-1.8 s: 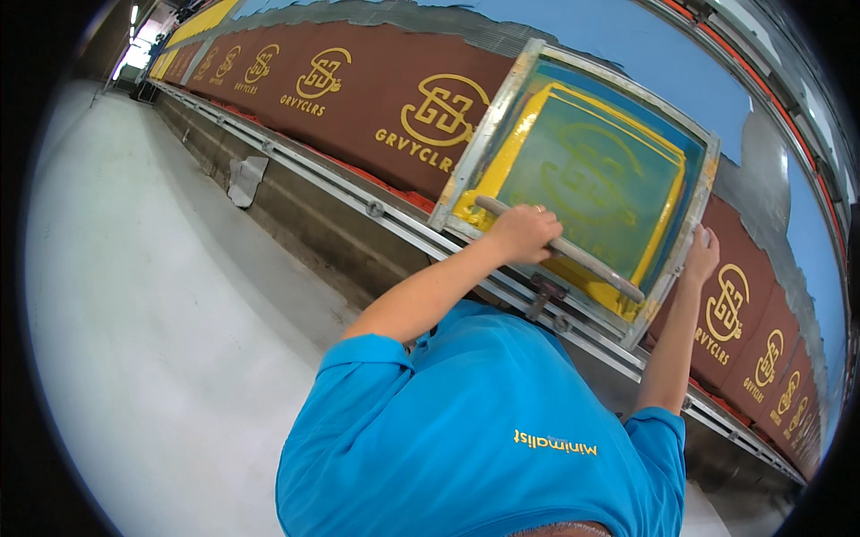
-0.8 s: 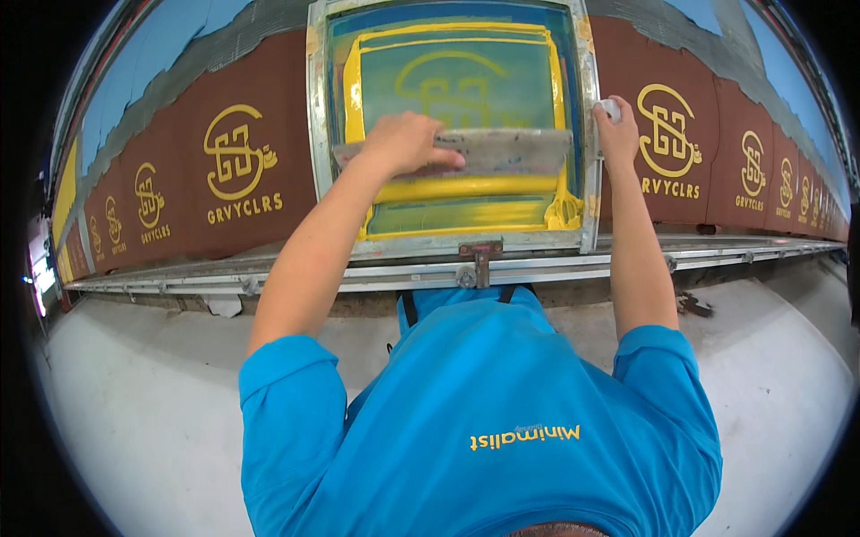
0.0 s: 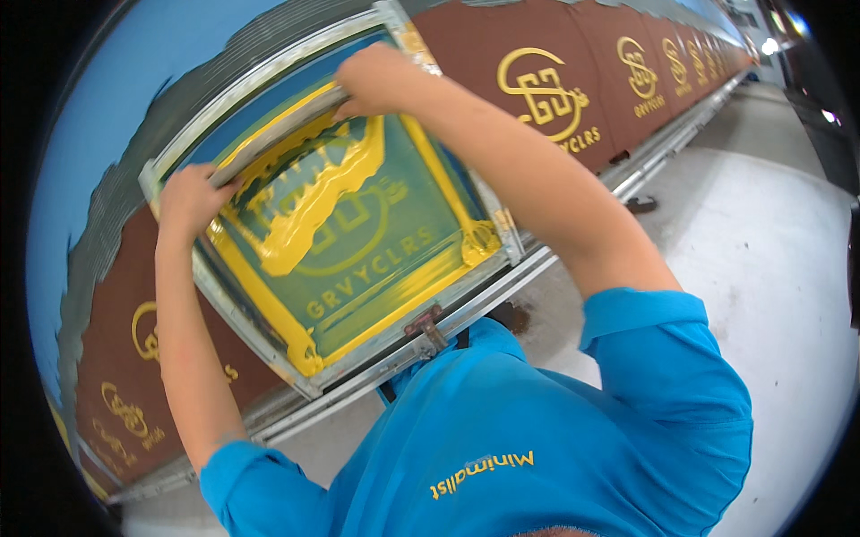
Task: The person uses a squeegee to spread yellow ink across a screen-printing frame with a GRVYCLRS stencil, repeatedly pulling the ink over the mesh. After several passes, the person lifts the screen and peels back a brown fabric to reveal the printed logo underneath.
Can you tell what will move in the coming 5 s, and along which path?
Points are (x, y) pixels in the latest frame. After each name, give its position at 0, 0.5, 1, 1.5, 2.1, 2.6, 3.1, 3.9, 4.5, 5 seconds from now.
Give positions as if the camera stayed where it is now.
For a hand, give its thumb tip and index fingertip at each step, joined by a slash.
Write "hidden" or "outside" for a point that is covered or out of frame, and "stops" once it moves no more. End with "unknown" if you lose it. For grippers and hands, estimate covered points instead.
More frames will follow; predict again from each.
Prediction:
long gray squeegee: (275, 134) (342, 180) (460, 376) (509, 376) (286, 150) (357, 227) (489, 345) (465, 317) (426, 349) (301, 193)
metal screen-printing frame with yellow ink: (329, 208) (329, 208) (329, 208) (329, 208) (329, 208) (329, 208) (329, 208) (389, 211) (362, 252) (356, 254)
left hand: (236, 181)/(216, 186) (300, 225)/(279, 217) (426, 412)/(407, 398) (455, 431)/(431, 414) (239, 202)/(213, 209) (311, 268)/(293, 268) (442, 387)/(430, 371) (472, 325)/(444, 325) (446, 358)/(410, 345) (311, 206)/(281, 198)
right hand: (337, 119)/(352, 91) (408, 160)/(415, 145) (510, 343)/(509, 338) (571, 337)/(567, 332) (347, 119)/(361, 92) (419, 207)/(431, 186) (536, 317)/(539, 294) (541, 146)/(541, 130) (501, 190)/(507, 168) (485, 172)/(494, 151)

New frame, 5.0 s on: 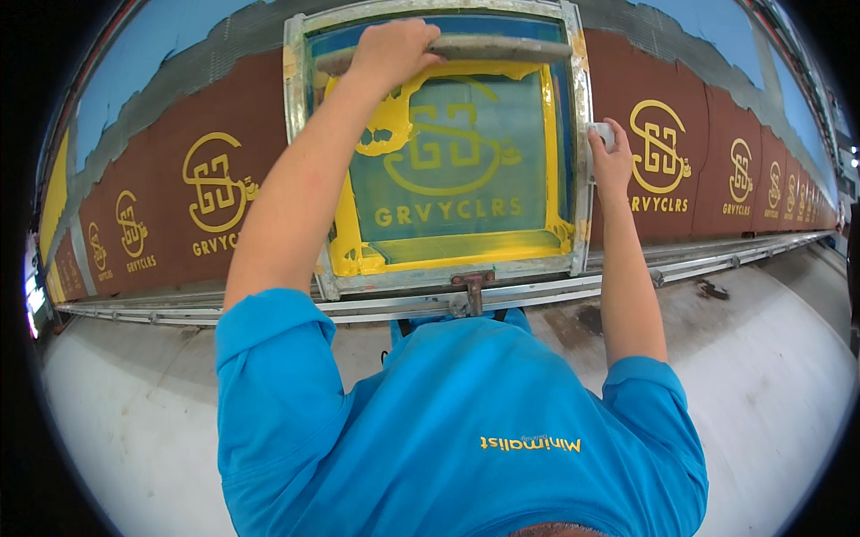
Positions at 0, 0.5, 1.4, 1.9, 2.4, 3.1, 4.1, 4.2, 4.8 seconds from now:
long gray squeegee: (446, 50) (457, 60) (464, 56) (458, 62) (460, 245) (600, 217) (609, 180) (610, 175) (624, 186)
metal screen-printing frame with yellow ink: (443, 150) (442, 143) (442, 143) (445, 152) (454, 163) (571, 213) (678, 206) (674, 196) (679, 185)
left hand: (448, 63)/(426, 46) (393, 65)/(366, 58) (394, 66)/(371, 58) (417, 75)/(422, 59) (431, 303)/(444, 283) (491, 338)/(472, 310) (612, 223)/(603, 237) (635, 230)/(625, 240) (690, 236)/(667, 244)
right hand: (592, 131)/(605, 122) (531, 53)/(548, 38) (539, 38)/(555, 23) (597, 122)/(601, 120) (616, 147)/(618, 138) (745, 225)/(750, 207) (770, 247)/(776, 236) (766, 225)/(769, 217) (767, 198)/(768, 191)

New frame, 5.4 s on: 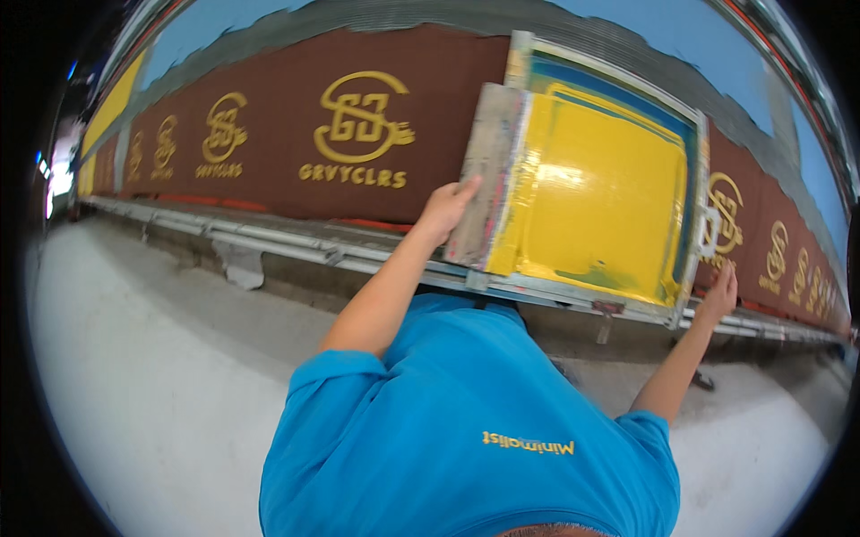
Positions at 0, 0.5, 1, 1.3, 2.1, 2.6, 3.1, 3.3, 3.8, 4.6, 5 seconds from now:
long gray squeegee: (486, 175) (506, 184) stops
metal screen-printing frame with yellow ink: (595, 185) (603, 204) (604, 193) stops
left hand: (477, 175)/(482, 193) (451, 214)/(448, 236) (239, 197)/(244, 200) (235, 184)/(240, 185) (227, 172)/(233, 179) (246, 200)/(249, 195) (252, 197)/(250, 190) (256, 196)/(254, 188) (248, 187)/(251, 186) (250, 178)/(251, 174) (246, 172)/(247, 170)
right hand: (727, 267)/(726, 264) (712, 294)/(713, 284) (299, 230)/(303, 227) (238, 209)/(243, 206) (239, 196)/(242, 188) stops

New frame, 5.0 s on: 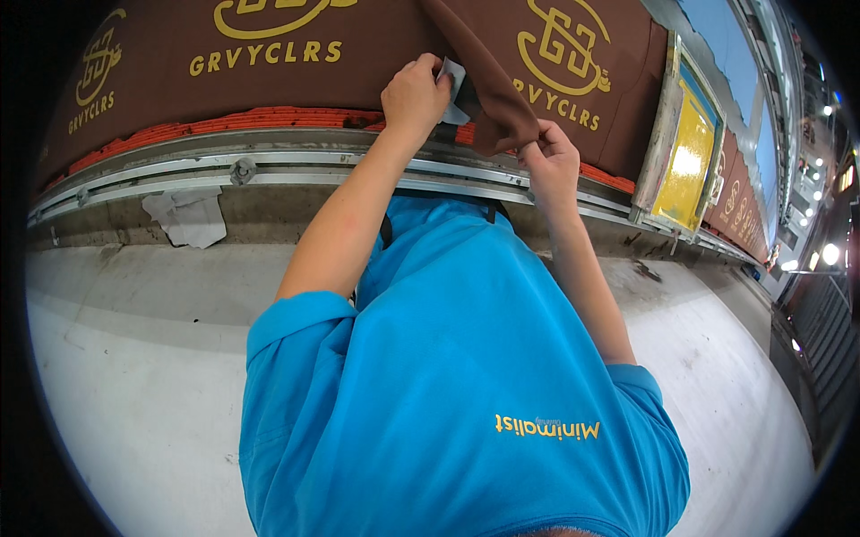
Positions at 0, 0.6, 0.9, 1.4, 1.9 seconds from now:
brown fabric panel with yellow logo: (562, 48) (567, 50) (568, 50) (575, 49) (589, 36)
left hand: (448, 76)/(436, 71) (437, 106)/(447, 91) (436, 132)/(441, 120) (404, 111)/(400, 109) (439, 77)/(408, 83)
right hand: (521, 134)/(517, 124) (520, 139)/(516, 128) (516, 138)/(512, 128) (451, 145)/(462, 123) (427, 154)/(433, 124)

